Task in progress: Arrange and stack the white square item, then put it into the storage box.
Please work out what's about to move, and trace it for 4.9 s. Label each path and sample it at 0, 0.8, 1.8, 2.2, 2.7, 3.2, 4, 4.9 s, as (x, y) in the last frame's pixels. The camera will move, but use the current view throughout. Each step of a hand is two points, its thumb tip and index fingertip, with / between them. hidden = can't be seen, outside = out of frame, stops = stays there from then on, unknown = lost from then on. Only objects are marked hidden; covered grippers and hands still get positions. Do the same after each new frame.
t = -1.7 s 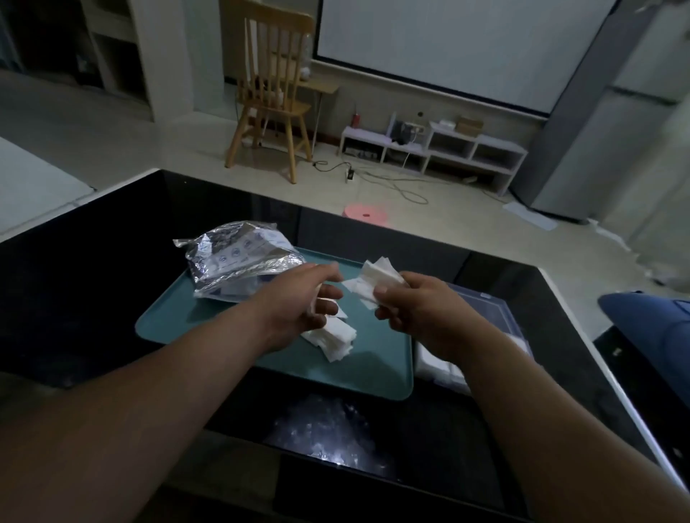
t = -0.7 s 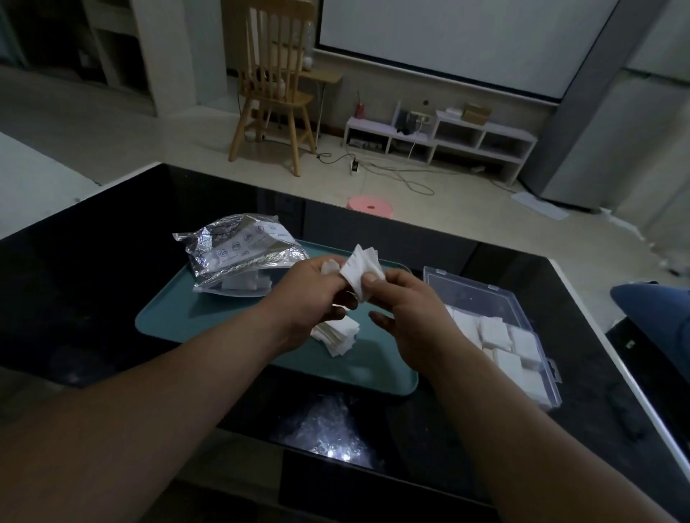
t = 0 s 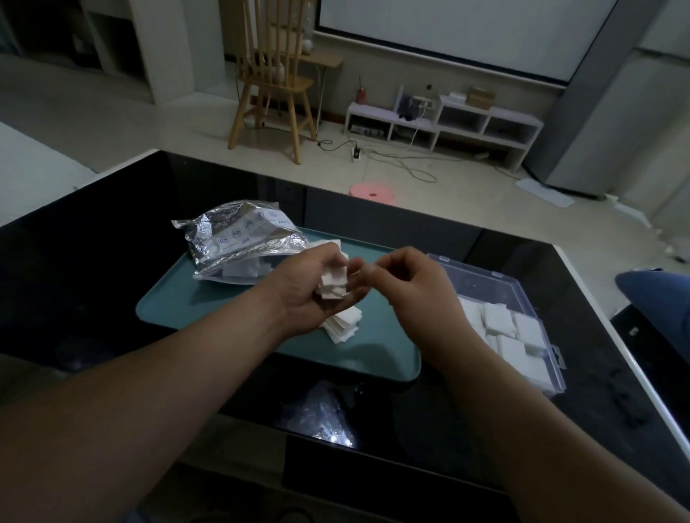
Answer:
bunch of white square pads: (332, 273) (354, 283) (368, 299) (392, 308) (380, 304) (291, 266) hidden (509, 310)
left hand: (351, 261)/(356, 260) (362, 254)/(378, 275) (371, 258)/(411, 285) (400, 261)/(431, 296) (386, 268)/(402, 279) (308, 245)/(307, 248) (359, 241)/(366, 258) (494, 287)/(520, 289)
right hand: (366, 265)/(374, 272) (379, 269)/(376, 274) (359, 327)/(378, 302) (379, 328)/(397, 305) (368, 312)/(384, 291) (337, 295)/(346, 280) (355, 263)/(348, 276) (504, 303)/(504, 307)

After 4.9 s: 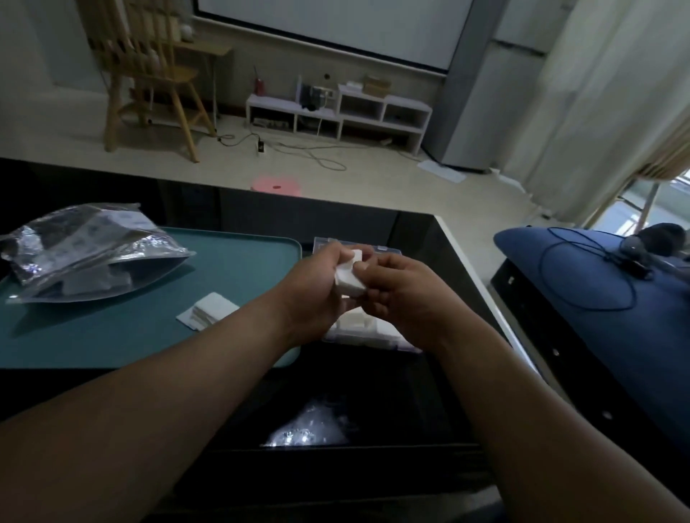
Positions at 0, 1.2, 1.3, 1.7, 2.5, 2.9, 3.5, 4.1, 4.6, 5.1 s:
bunch of white square pads: (349, 276) (401, 326) (404, 326) (401, 325) (389, 322) (382, 321) stops
thin bunch of white square pads: hidden hidden hidden hidden hidden hidden (234, 276) (250, 294) (283, 283) (314, 274)
left hand: (350, 257)/(374, 256) (388, 323)/(382, 321) (391, 327)/(394, 312) (387, 315)/(391, 300) (206, 257)/(222, 256) (173, 307)/(180, 309) (192, 282)/(196, 280) (241, 278)/(245, 288) (272, 292)/(280, 258) (263, 282)/(271, 275)
right hand: (356, 271)/(357, 275) (417, 322)/(422, 315) (415, 320)/(417, 308) (412, 317)/(415, 314) (297, 270)/(296, 275) (193, 311)/(220, 301) (228, 285)/(248, 285) (237, 310)/(234, 302) (280, 302)/(276, 292) (332, 272)/(325, 277)

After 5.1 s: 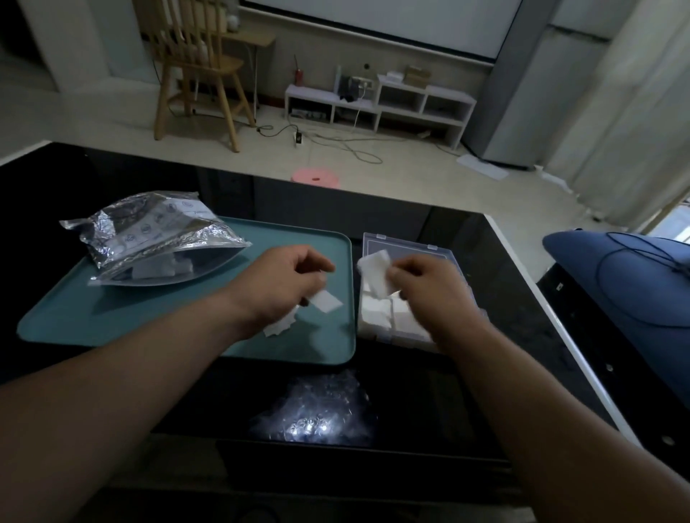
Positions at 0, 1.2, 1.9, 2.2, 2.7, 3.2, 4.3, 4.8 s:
thin bunch of white square pads: (325, 301) (266, 273) (264, 269) (310, 284) (328, 281) (419, 270) hidden hidden
left hand: (324, 278)/(332, 272) (257, 258)/(267, 252) (255, 251)/(265, 244) (306, 260)/(318, 253) (336, 265)/(325, 283) (378, 265)/(377, 263) (347, 277)/(358, 258) (282, 259)/(296, 244)
right hand: (393, 272)/(386, 277) (331, 287)/(334, 291) (307, 270)/(310, 281) (329, 279)/(317, 286) (337, 295)/(333, 299) (434, 262)/(433, 255) (402, 281)/(405, 284) (368, 288)/(370, 270)

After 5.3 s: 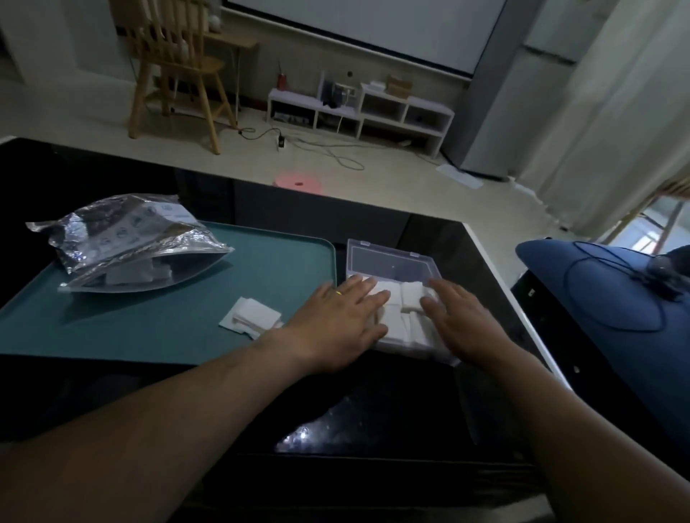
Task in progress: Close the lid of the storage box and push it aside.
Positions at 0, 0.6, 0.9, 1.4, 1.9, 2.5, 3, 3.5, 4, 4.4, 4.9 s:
clear lidded storage box: (397, 301) (397, 301) (397, 301) (408, 297) (425, 321) (418, 322) (415, 319) (409, 315) (410, 313) (401, 283) (392, 241)
left hand: (384, 321)/(387, 284) (408, 310)/(406, 300) (351, 246)/(338, 254) (350, 225)/(357, 240) (367, 255)/(365, 266) (354, 314)/(351, 312) (378, 324)/(371, 312) (382, 344)/(377, 306) (379, 333)/(370, 324) (377, 301)/(369, 292) (375, 256)/(368, 248)
right hand: (424, 298)/(427, 281) (421, 302)/(415, 283) (454, 279)/(449, 290) (449, 276)/(438, 264) (498, 272)/(482, 289) (467, 335)/(467, 338) (453, 335)/(451, 322) (428, 356)/(450, 317) (450, 345)/(445, 316) (438, 311)/(436, 288) (423, 263)/(426, 244)

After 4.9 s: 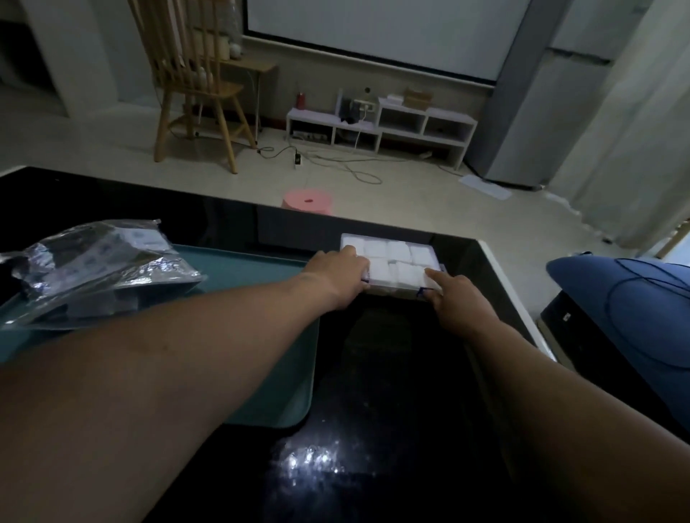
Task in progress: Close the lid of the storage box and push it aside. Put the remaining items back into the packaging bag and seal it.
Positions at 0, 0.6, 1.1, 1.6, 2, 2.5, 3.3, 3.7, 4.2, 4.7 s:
silver foil zip bag: (99, 270) (99, 270) (121, 268) (125, 268) (137, 256) (115, 258) (127, 263) (95, 264) (83, 272) (79, 276)
stack of white square pads: (177, 386) (136, 372) (133, 345) (130, 317) hidden hidden hidden hidden hidden hidden
left hand: (370, 283)/(364, 272) (114, 295)/(134, 287) (79, 308)/(77, 250) (51, 275)/(58, 279) (54, 242)/(58, 245) (22, 227)/(25, 235) (25, 227)/(11, 242) (19, 218)/(23, 225) (8, 217)/(15, 227) (10, 221)/(18, 233)
right hand: (426, 290)/(432, 268) (179, 371)/(208, 322) (221, 355)/(217, 349) (213, 307)/(234, 285) (90, 298)/(89, 274) (41, 277)/(76, 259) (190, 255)/(188, 253) (11, 210)/(30, 172) (11, 206)/(18, 203) (69, 217)/(76, 227)

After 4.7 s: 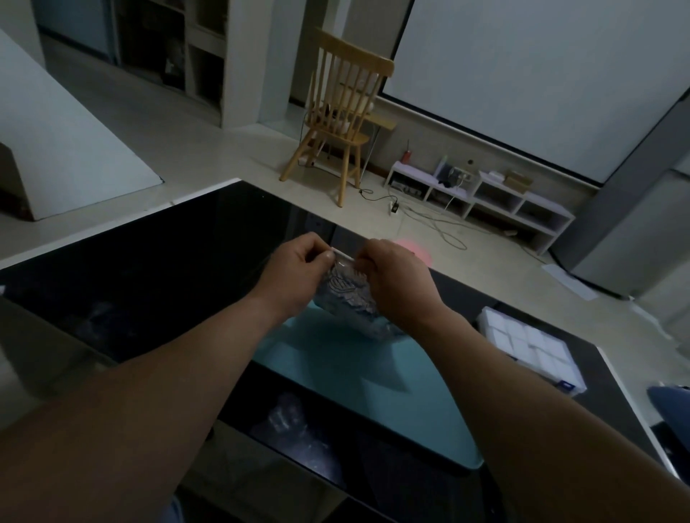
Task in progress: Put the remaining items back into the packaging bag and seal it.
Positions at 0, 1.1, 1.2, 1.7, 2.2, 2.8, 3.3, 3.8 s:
silver foil zip bag: (355, 300) (349, 290) (348, 290) (343, 298) (332, 303) (374, 255) stops
teal plastic tray: (370, 362) (370, 362) (370, 362) (370, 362) (370, 362) (370, 362) (389, 302) (390, 271)
left hand: (331, 252)/(333, 261) (313, 248)/(314, 257) (310, 247)/(313, 256) (303, 225)/(297, 251) (336, 330)/(333, 284) (336, 400)/(339, 369) (342, 328)/(340, 326) (346, 295)/(347, 293)
right hand: (362, 259)/(361, 265) (403, 296)/(401, 302) (408, 298)/(406, 305) (403, 316)/(407, 320) (341, 315)/(348, 288) (365, 385)/(382, 359) (373, 335)/(368, 328) (375, 300)/(369, 298)

